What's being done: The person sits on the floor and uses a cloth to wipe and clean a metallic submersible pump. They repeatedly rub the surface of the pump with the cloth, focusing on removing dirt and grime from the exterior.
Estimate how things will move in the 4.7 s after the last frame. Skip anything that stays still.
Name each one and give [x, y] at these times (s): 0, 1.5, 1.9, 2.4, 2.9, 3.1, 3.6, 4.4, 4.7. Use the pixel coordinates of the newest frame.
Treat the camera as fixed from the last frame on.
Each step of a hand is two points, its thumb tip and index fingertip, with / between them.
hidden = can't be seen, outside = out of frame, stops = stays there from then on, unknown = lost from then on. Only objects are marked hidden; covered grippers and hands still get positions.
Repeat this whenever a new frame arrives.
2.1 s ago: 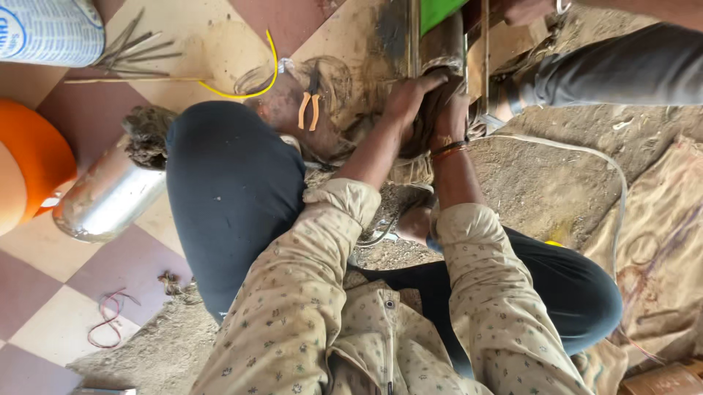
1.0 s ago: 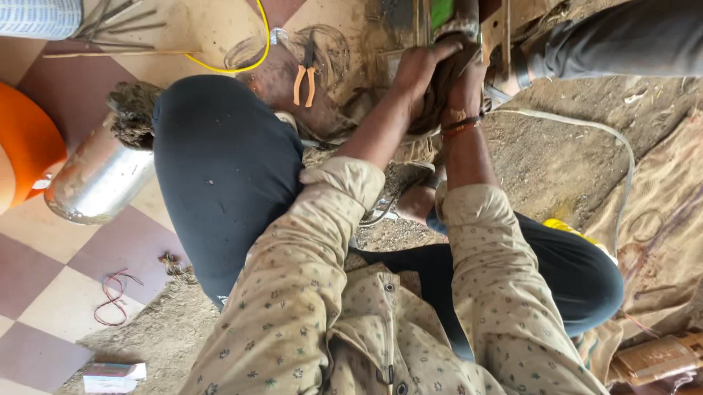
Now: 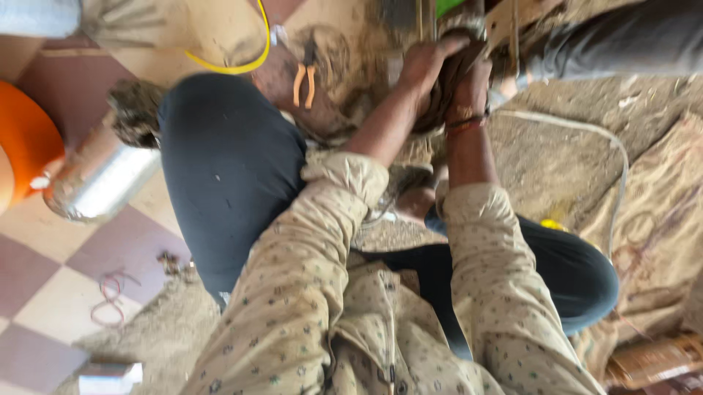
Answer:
dirty brown cloth: [447, 79] [443, 81] [442, 86] [445, 82] [447, 80] [448, 84] [442, 98] [442, 97] [444, 91]
right hand: [468, 48]/[456, 52] [460, 51]/[450, 54] [459, 48]/[450, 56] [460, 55]/[465, 66] [463, 56]/[464, 66] [463, 55]/[466, 64] [464, 62]/[471, 72] [462, 57]/[459, 63] [460, 62]/[456, 69]

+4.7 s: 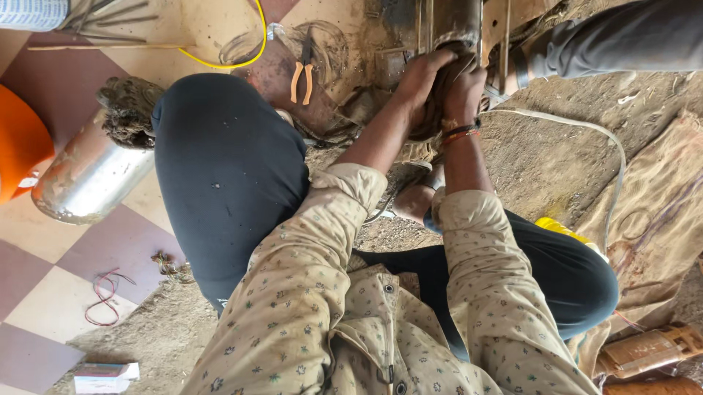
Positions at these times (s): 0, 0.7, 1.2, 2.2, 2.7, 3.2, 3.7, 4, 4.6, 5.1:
dirty brown cloth: [442, 90] [440, 89] [443, 84] [443, 84] [431, 81] [440, 87] [430, 84] [424, 85] [423, 78] [399, 101]
left hand: [446, 55]/[455, 63] [447, 53]/[460, 56] [449, 50]/[460, 55] [449, 47]/[460, 51] [433, 45]/[444, 53] [434, 18]/[415, 28] [432, 10]/outside outside outside [390, 36]/[385, 56]
right hand: [457, 60]/[453, 67] [457, 59]/[453, 63] [456, 55]/[453, 64] [461, 48]/[453, 60] [438, 60]/[444, 66] [437, 53]/[428, 54] [436, 55]/[422, 60] [437, 58]/[431, 68] [442, 50]/[428, 58] [413, 85]/[415, 86]

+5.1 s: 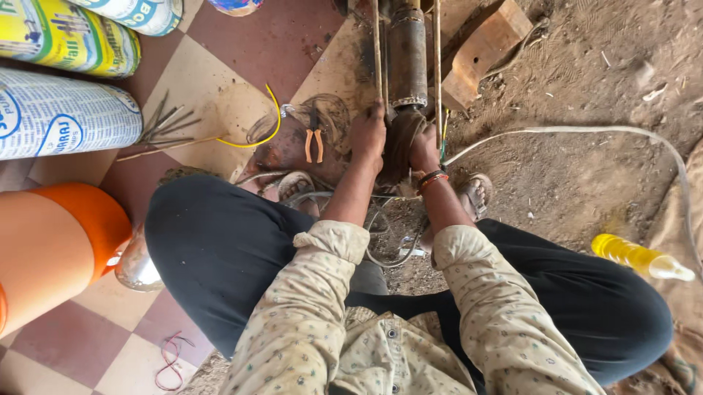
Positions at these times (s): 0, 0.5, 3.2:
dirty brown cloth: [402, 143] [388, 187] [390, 180]
left hand: [375, 96]/[378, 110] [374, 100]/[378, 116] [392, 131]/[376, 128]
right hand: [412, 127]/[417, 126] [385, 183]/[387, 181] unknown

